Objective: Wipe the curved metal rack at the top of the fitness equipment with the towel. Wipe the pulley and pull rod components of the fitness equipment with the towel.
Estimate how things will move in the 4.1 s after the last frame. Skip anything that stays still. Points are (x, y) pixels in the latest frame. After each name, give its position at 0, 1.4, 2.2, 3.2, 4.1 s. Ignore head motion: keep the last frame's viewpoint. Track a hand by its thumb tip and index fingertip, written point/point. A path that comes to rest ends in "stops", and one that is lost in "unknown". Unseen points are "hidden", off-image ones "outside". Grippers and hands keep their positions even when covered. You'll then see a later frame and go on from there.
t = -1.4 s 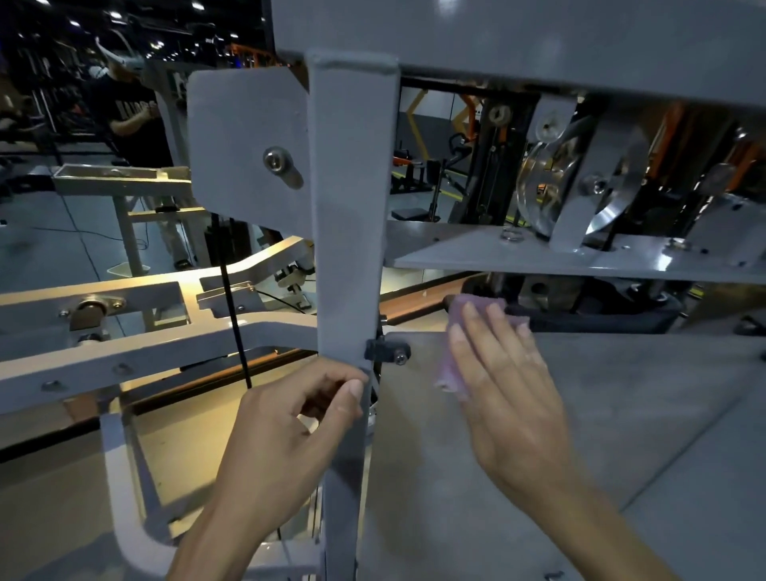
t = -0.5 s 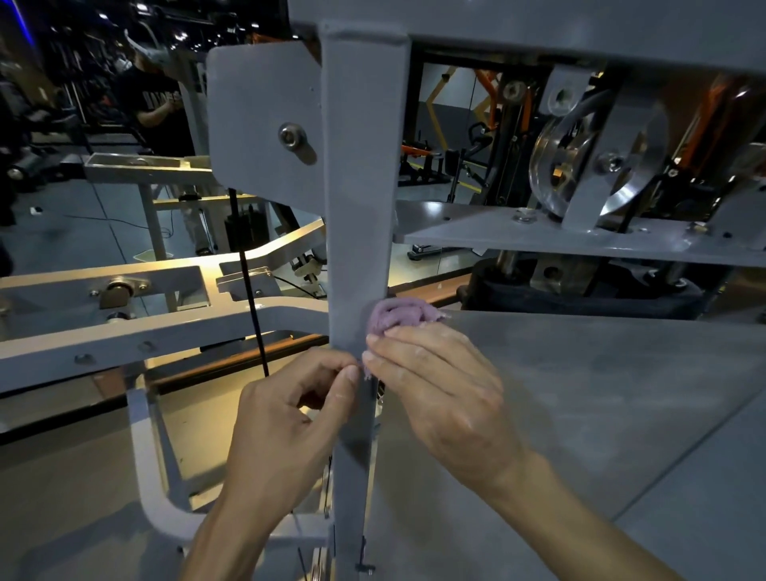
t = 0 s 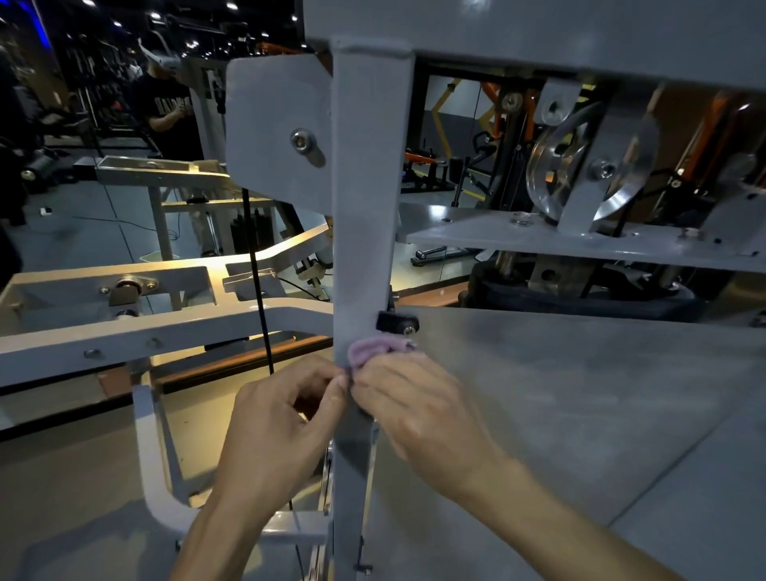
purple towel: (381, 350) (581, 355) (750, 497) outside outside
left hand: (344, 381)/(358, 386) (530, 365)/(534, 368) (719, 476)/(719, 477) (736, 453)/(739, 463) (737, 372)/(726, 377)
right hand: (367, 381)/(358, 379) (607, 369)/(589, 364) outside/(716, 468) outside/(733, 488) outside

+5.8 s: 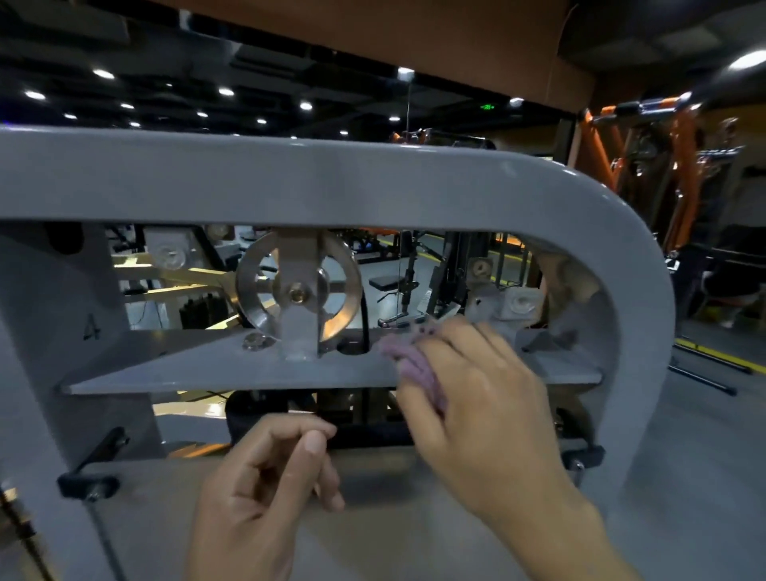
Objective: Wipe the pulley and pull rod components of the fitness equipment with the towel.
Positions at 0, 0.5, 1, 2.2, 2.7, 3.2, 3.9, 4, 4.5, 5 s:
purple towel: (414, 362) (457, 387) (764, 426) (653, 315) (632, 334) (574, 422) (572, 527) (571, 521) (588, 453) (538, 422)
right hand: (397, 364)/(397, 362) (452, 413)/(452, 402) outside (667, 357)/(633, 292) (653, 371)/(612, 307) (589, 429)/(550, 426) (567, 507)/(565, 527) (567, 497)/(561, 513) (580, 434)/(589, 463) (569, 492)/(545, 495)

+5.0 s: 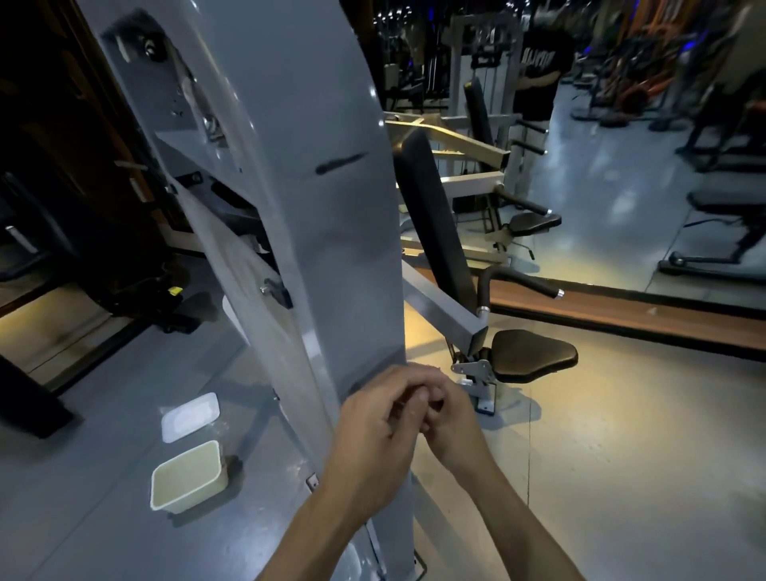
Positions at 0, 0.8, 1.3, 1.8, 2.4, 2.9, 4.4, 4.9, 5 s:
purple towel: (409, 311) (418, 259) (383, 191) (343, 113) (273, 134) (328, 150) (404, 3) outside outside
left hand: (417, 390)/(448, 381) (435, 275)/(457, 237) (421, 206)/(419, 176) (390, 170)/(389, 160) (342, 158)/(328, 144) (362, 134)/(346, 70) (368, 113)/(353, 50) (366, 107)/(357, 78) (366, 107)/(354, 78)
right hand: (404, 392)/(400, 385) (416, 260)/(418, 254) unknown

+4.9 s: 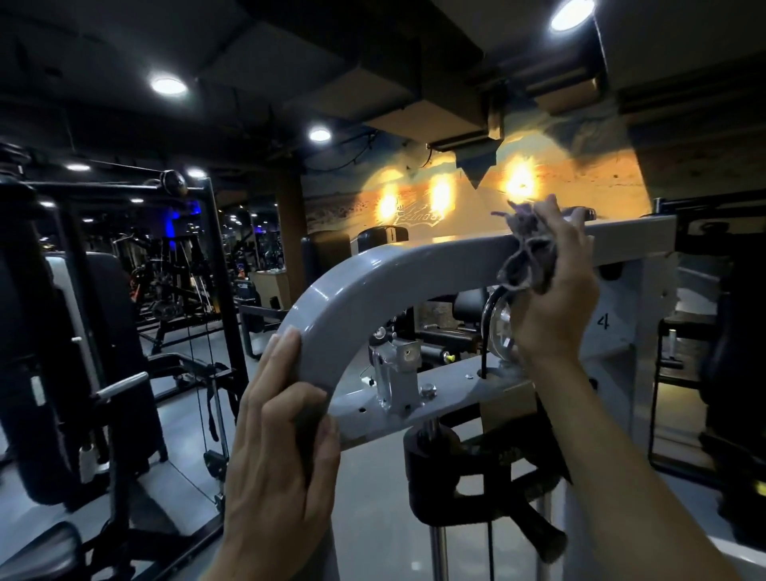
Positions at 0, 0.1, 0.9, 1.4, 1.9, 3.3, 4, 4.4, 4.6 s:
purple towel: (530, 248) (484, 261) (622, 378) (488, 394) (537, 393) (525, 391) (557, 346) (527, 349) (520, 347)
left hand: (333, 419)/(325, 389) (333, 419)/(326, 388) (418, 474)/(441, 460) (487, 504)/(507, 512) (481, 499)/(490, 480) (514, 486)/(528, 479) (516, 491)/(534, 493) (515, 500)/(534, 498) (514, 503)/(533, 497)
right hand: (523, 231)/(538, 191) (486, 246)/(496, 197) (613, 360)/(610, 351) (504, 395)/(486, 371) (531, 390)/(518, 369) (533, 384)/(515, 361) (550, 359)/(547, 323) (529, 356)/(514, 344) (534, 347)/(523, 320)

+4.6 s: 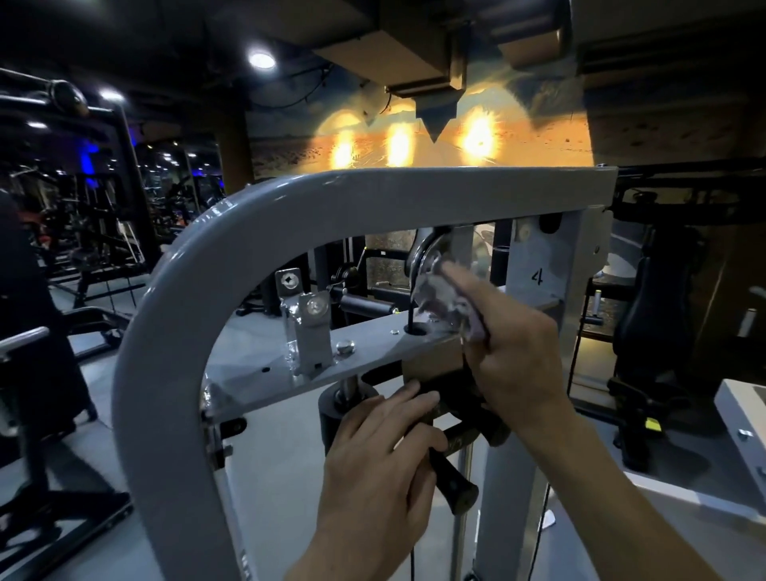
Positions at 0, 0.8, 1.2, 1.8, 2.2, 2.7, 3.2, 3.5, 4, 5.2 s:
purple towel: (445, 300) (465, 323) (475, 334) (504, 314) (501, 301) (515, 295) (521, 474) (549, 465) outside outside

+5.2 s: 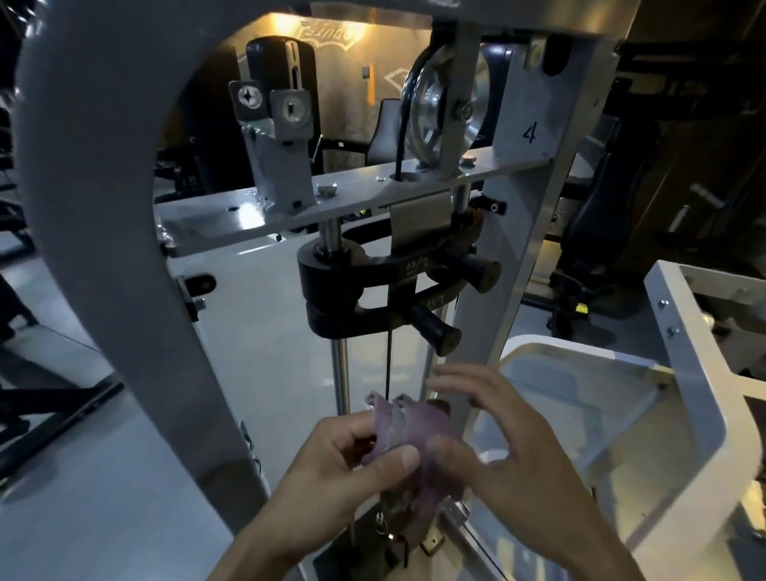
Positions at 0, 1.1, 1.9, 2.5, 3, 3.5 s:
purple towel: (413, 453) (345, 360) (314, 383) (234, 501) (216, 506) (197, 506)
left hand: (408, 444)/(428, 449) (356, 437)/(359, 442) (291, 510)/(310, 507) (205, 579)/outside (157, 576)/(186, 556) outside
right hand: (420, 442)/(424, 387) (326, 357)/(349, 336) (301, 365)/(313, 367) (254, 446)/(254, 457) (221, 491)/(230, 485) (212, 490)/(223, 482)

